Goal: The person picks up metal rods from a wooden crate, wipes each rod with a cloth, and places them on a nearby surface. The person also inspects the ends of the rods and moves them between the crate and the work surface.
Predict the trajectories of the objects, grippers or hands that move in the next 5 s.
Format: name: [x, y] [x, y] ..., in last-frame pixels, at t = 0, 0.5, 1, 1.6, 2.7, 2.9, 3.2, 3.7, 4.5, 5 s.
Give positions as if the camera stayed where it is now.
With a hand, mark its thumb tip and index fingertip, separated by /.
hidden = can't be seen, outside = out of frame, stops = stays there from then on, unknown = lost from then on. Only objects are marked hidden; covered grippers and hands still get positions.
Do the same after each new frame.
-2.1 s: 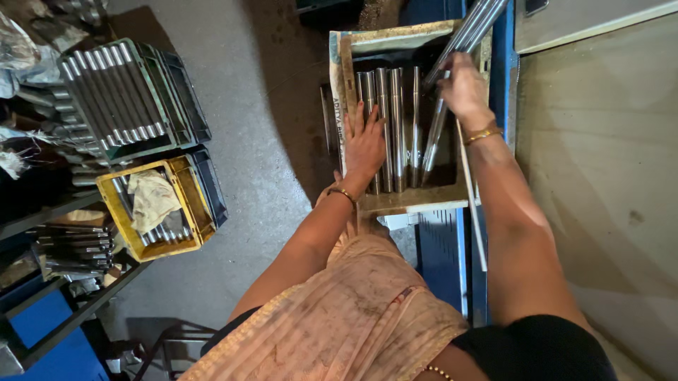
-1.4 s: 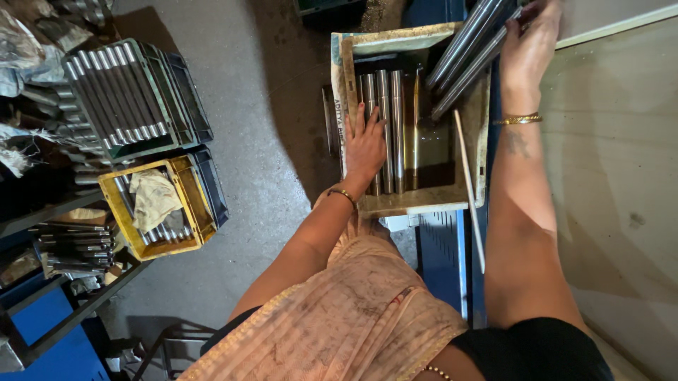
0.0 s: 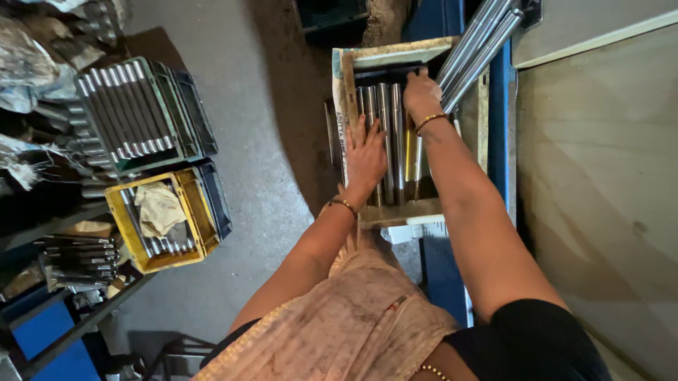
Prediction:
pair of shiny steel rods: [414, 151] [427, 152] [449, 169] [470, 188] [486, 212] [485, 215] [479, 208] [484, 212] [505, 219] [505, 219]
right hand: [411, 79]/[408, 73] [435, 102]/[452, 93] [476, 142]/[489, 145] [491, 192]/[509, 199] [493, 206]/[508, 205] [496, 218]/[513, 219] [503, 214]/[512, 213] [506, 214]/[530, 211] [400, 99]/[409, 69] [393, 92]/[388, 77]

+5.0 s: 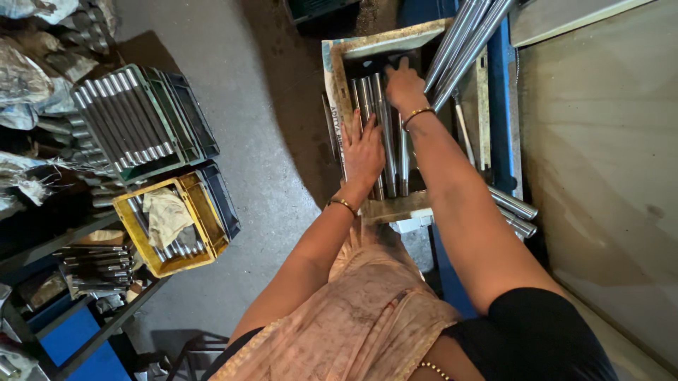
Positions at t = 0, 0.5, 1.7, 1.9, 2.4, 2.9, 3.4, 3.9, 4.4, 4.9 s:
shiny steel rod: [404, 143] [409, 133] [484, 164] [483, 176] [482, 175] [503, 191] stops
pair of shiny steel rods: hidden hidden [400, 128] [400, 128] [400, 128] [400, 128] [402, 137] [411, 151] [431, 177] [448, 196]
right hand: [390, 80]/[383, 64] [412, 84]/[425, 78] [515, 175]/[533, 185] [510, 196]/[528, 198] [514, 199]/[531, 206] [416, 108]/[418, 90] [384, 90]/[392, 66] [407, 110]/[420, 101] [453, 163]/[463, 161] [479, 211]/[489, 214]

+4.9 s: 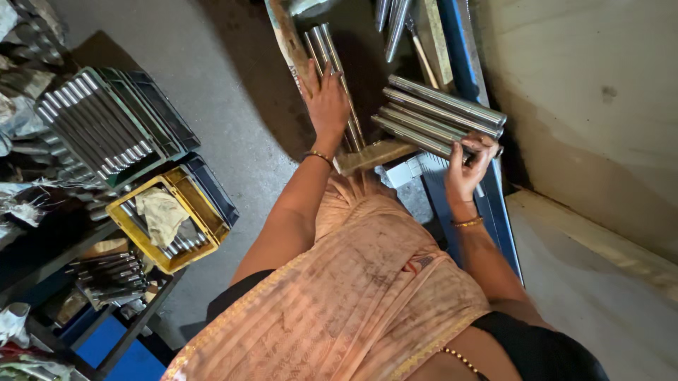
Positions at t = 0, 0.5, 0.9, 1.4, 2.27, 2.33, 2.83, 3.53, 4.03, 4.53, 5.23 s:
pair of shiny steel rods: [422, 133] [420, 130] [406, 129] stops
pair of shiny steel rods: [331, 53] [331, 53] [331, 53] [332, 69] [370, 67] [373, 58] outside outside stops
pair of shiny steel rods: hidden hidden hidden hidden [327, 56] [327, 56] [327, 56] [327, 56] [329, 71] [354, 91] [360, 18]
right hand: [455, 144]/[465, 144] [445, 147]/[449, 145] [413, 112]/[415, 105] [327, 53]/[313, 24] [375, 20]/outside [383, 12]/outside outside [348, 16]/[329, 9] [324, 44]/[309, 30] [330, 36]/[340, 18] outside

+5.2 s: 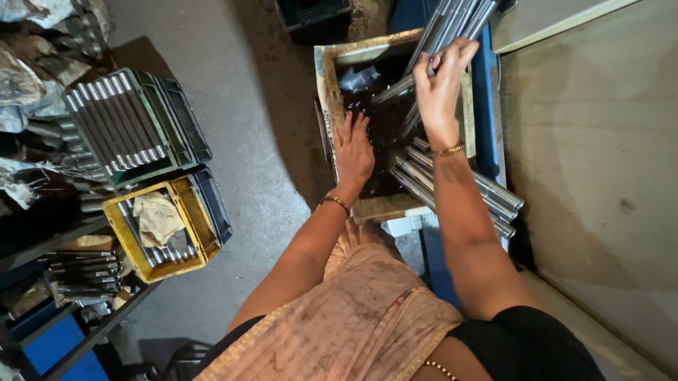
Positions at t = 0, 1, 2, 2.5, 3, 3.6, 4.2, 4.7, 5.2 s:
pair of shiny steel rods: [403, 87] [415, 41] [413, 44] [413, 44] [413, 44] [413, 44] hidden hidden hidden
left hand: [366, 141]/[365, 119] [367, 141]/[366, 120] [366, 140]/[366, 118] [366, 134]/[365, 113] [367, 126]/[366, 105] [366, 142]/[365, 121] [375, 174]/[373, 155] [385, 229]/[385, 214] [396, 238]/[398, 223]
right hand: [423, 56]/[440, 48] [422, 5]/outside [396, 82]/[431, 51] [395, 138]/[406, 114] [393, 164]/[396, 149] [368, 214]/[380, 189] [410, 231]/[417, 215] [473, 305]/[479, 295] [495, 314]/[492, 311]

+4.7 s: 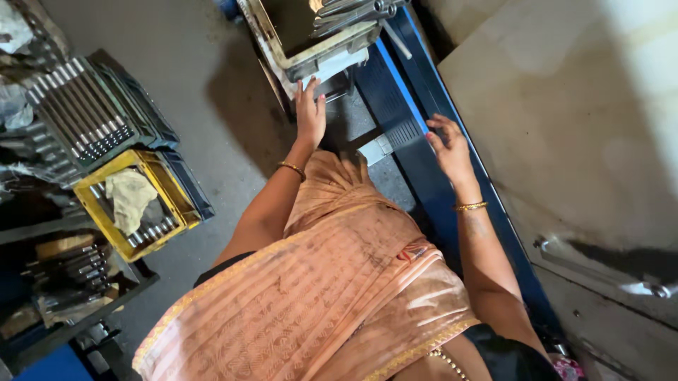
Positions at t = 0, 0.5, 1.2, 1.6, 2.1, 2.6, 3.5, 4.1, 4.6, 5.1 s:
pink and cream cloth: hidden hidden [542, 378] [542, 378] [542, 378] [548, 376] [521, 358] [503, 344] [511, 326] [502, 331]
left hand: [323, 90]/[318, 74] [330, 85]/[328, 70] [341, 106]/[349, 103] [387, 148]/[396, 145] [437, 208]/[445, 205] [464, 300]/[471, 295] [517, 329]/[535, 336] [507, 317]/[513, 311] [523, 302]/[534, 296] [519, 322]/[527, 324]
right hand: [428, 133]/[429, 121] [435, 104]/[431, 102] [506, 192]/[503, 191] [574, 331]/[573, 332] [504, 319]/[519, 322] [526, 345]/[550, 354] [508, 340]/[535, 336] [502, 331]/[516, 310] [512, 365]/[538, 339] [506, 344]/[510, 326]

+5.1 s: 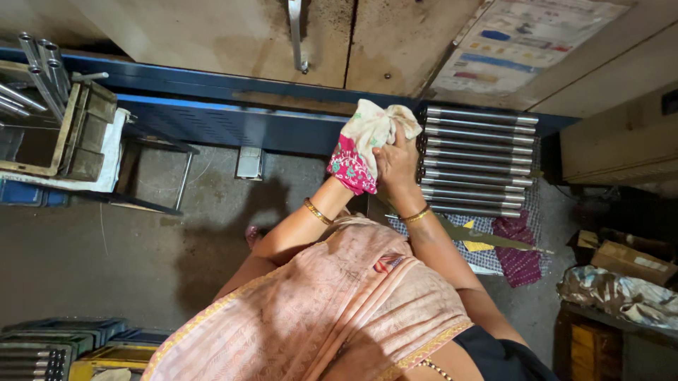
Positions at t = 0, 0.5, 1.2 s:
pink and cream cloth: [368, 143] [393, 147] [382, 137]
left hand: [380, 127]/[385, 121] [378, 115]/[392, 104] [356, 113]/[377, 106]
right hand: [374, 146]/[377, 136] [394, 99]/[428, 79] [362, 142]/[372, 115]

